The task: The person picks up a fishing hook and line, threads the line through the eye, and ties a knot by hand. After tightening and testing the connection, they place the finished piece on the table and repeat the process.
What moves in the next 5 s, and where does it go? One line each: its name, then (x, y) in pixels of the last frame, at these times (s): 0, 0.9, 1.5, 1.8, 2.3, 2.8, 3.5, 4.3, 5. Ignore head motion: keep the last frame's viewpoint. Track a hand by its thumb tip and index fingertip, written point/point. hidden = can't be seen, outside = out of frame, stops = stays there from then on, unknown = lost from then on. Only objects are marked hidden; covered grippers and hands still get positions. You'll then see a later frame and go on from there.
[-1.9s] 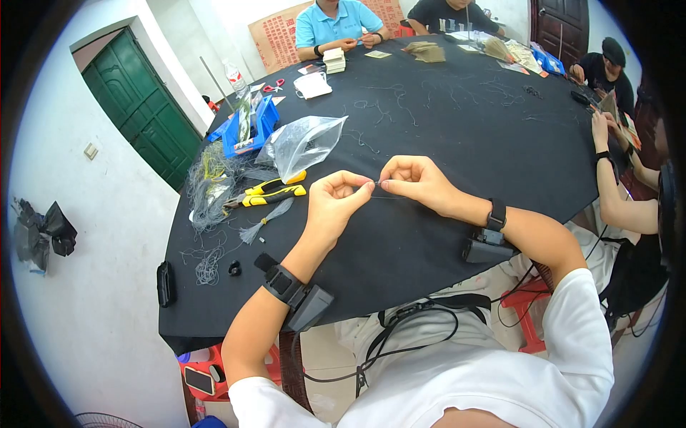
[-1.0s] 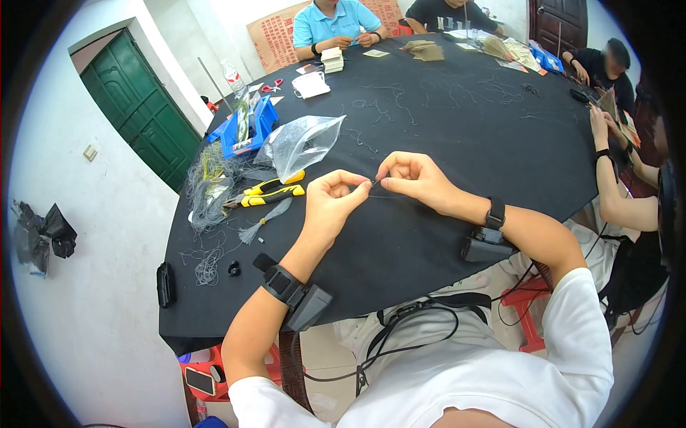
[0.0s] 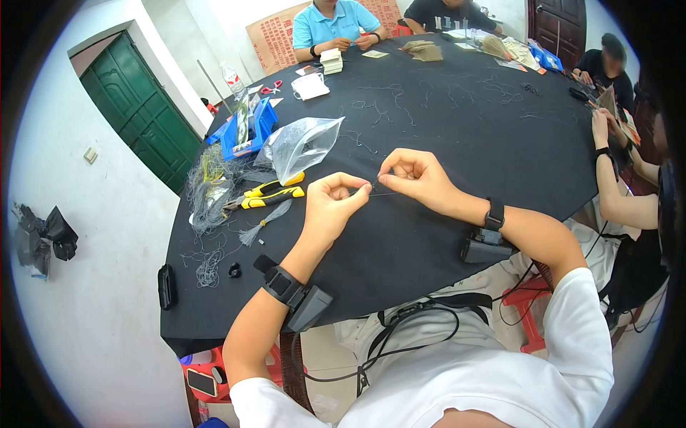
left hand: (368, 189)/(367, 186) (365, 182)/(366, 181) (377, 196)/(374, 194) (382, 201)/(380, 200) (375, 195)/(374, 193) (370, 194)/(368, 193) (364, 184)/(364, 182) (369, 183)/(369, 181) (373, 197)/(372, 195)
right hand: (384, 180)/(383, 179) (380, 197)/(383, 198) (383, 183)/(382, 181) (383, 181)/(382, 180) (385, 171)/(384, 171) (386, 173)/(384, 170) (386, 190)/(387, 190) (380, 192)/(378, 195) (390, 173)/(388, 177)

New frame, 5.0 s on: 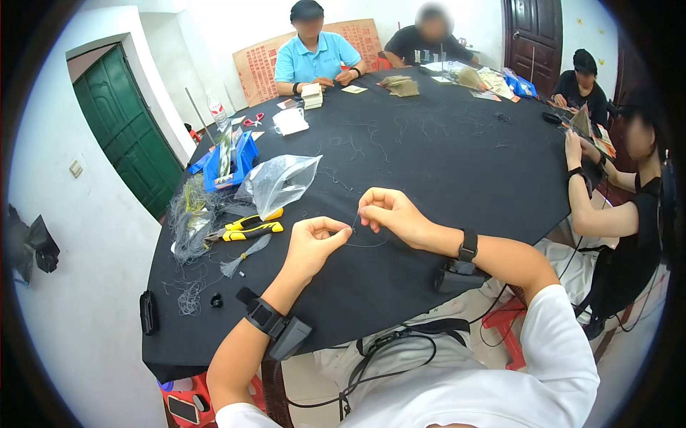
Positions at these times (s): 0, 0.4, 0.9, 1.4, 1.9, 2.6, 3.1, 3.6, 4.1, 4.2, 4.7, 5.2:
thin gray fishing line with hook: (357, 233) (354, 230) (350, 229) (351, 224) (352, 221) (353, 223) (346, 229) (343, 228) (342, 227) (343, 227) (346, 227) (349, 224)
left hand: (348, 233)/(347, 230) (344, 228)/(343, 226) (342, 224)/(342, 223) (344, 222)/(346, 220) (343, 221)/(344, 220) (343, 221)/(344, 220) (338, 219)/(339, 217) (334, 218)/(336, 215) (335, 217)/(336, 214) (335, 218)/(336, 214) (338, 221)/(339, 218) (340, 221)/(342, 219)
right hand: (363, 210)/(361, 214) (360, 221)/(359, 224) (356, 227)/(357, 226) (354, 221)/(357, 223) (360, 210)/(358, 211) (358, 212)/(356, 212) (351, 229)/(351, 232) (351, 234)/(350, 235) (352, 235)/(351, 235) (352, 231)/(349, 232) (351, 227)/(347, 228) (358, 216)/(355, 214)

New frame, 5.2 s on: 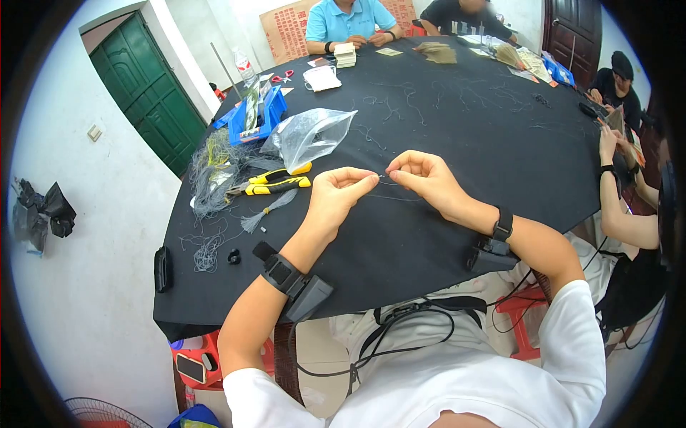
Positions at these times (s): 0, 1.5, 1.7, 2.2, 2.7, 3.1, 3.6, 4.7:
thin gray fishing line with hook: (384, 183) (389, 190) (388, 192) (382, 181) (399, 188) (388, 187) (382, 186) (398, 183)
left hand: (374, 179)/(376, 177) (382, 186)/(383, 181) (382, 183)/(385, 176) (374, 173)/(372, 170) (391, 193)/(390, 188) (381, 179)/(383, 172) (373, 173)/(373, 167) (390, 190)/(393, 180)
right hand: (394, 175)/(390, 173) (394, 179)/(391, 183) (391, 188)/(398, 194) (388, 191)/(389, 191) (396, 170)/(394, 167) (392, 181)/(389, 186) (387, 194)/(387, 195) (399, 170)/(397, 167)

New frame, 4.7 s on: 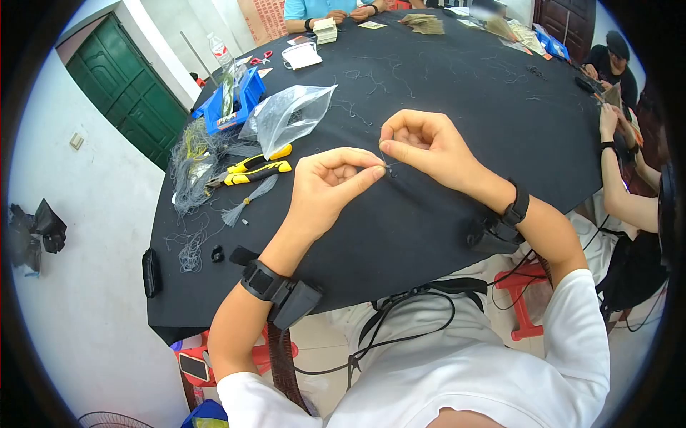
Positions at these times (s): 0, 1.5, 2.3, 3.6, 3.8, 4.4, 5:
thin gray fishing line with hook: (386, 164) (371, 163) (377, 167) (371, 170) (374, 165) (372, 167) (388, 172)
left hand: (377, 172)/(380, 161) (363, 159)/(364, 154) (368, 160)/(369, 152) (362, 156)/(362, 150) (368, 161)/(367, 156) (363, 157)/(364, 148) (381, 174)/(379, 169)
right hand: (387, 149)/(384, 145) (381, 173)/(380, 168) (377, 162)/(373, 161) (380, 187)/(386, 182) (385, 171)/(386, 163) (376, 177)/(378, 175) (388, 160)/(388, 153)

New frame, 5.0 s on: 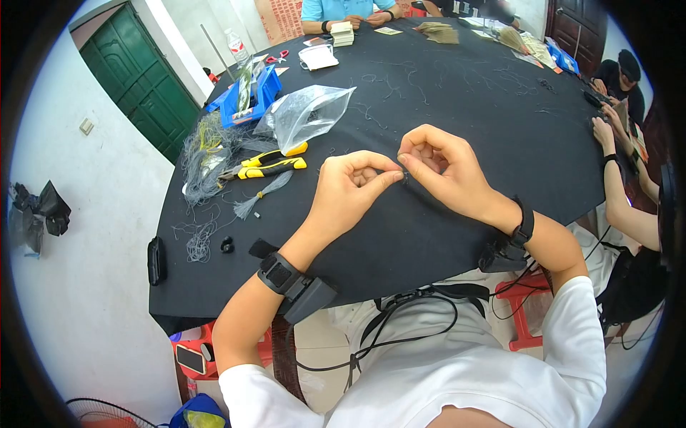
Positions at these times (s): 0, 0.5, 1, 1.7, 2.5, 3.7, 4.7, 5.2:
thin gray fishing line with hook: (404, 172) (391, 174) (383, 163) (382, 169) (334, 161) (386, 157) (389, 136) (477, 97)
left hand: (396, 175)/(394, 170) (385, 160)/(387, 154) (371, 150)/(372, 145) (385, 173)/(379, 164) (274, 129)/(267, 126) (370, 154)/(371, 147) (364, 150)/(361, 145) (384, 169)/(385, 165)
right hand: (406, 161)/(406, 155) (394, 178)/(393, 182) (399, 168)/(395, 153) (397, 181)/(396, 178) (395, 204)/(398, 207) (416, 129)/(405, 124) (416, 136)/(416, 134) (487, 83)/(486, 84)

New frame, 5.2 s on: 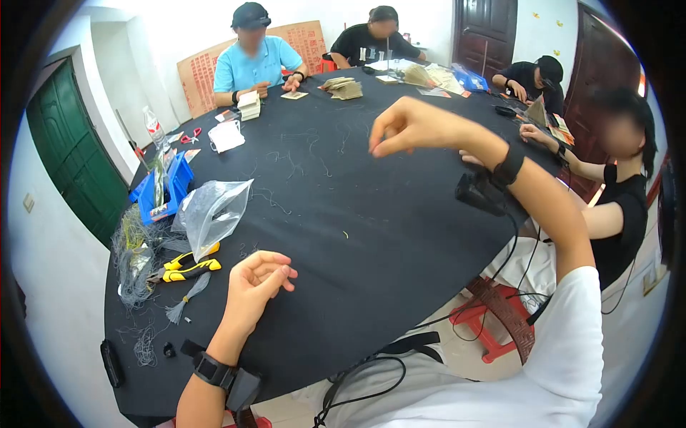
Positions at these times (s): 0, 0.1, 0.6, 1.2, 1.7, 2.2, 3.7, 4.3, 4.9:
thin gray fishing line with hook: (370, 171) (370, 141) (302, 61) hidden hidden hidden hidden hidden hidden
gray fishing line strands: hidden hidden hidden hidden (452, 145) (449, 147) (287, 261) (262, 242) (243, 268)
left hand: (287, 267)/(288, 262) (290, 270)/(292, 265) (284, 267)/(289, 265) (286, 274)/(291, 271) (286, 274)/(290, 272) (290, 274)/(294, 273) (282, 260)/(287, 258) (219, 242)/(215, 254) (123, 241)/(125, 249)
right hand: (378, 154)/(379, 153) (384, 127)/(384, 128) (303, 48)/(302, 49) (378, 91)/(373, 92) (466, 158)/(465, 156) (459, 154)/(461, 153) (293, 254)/(289, 257) (307, 232)/(301, 231) (309, 255)/(303, 255)

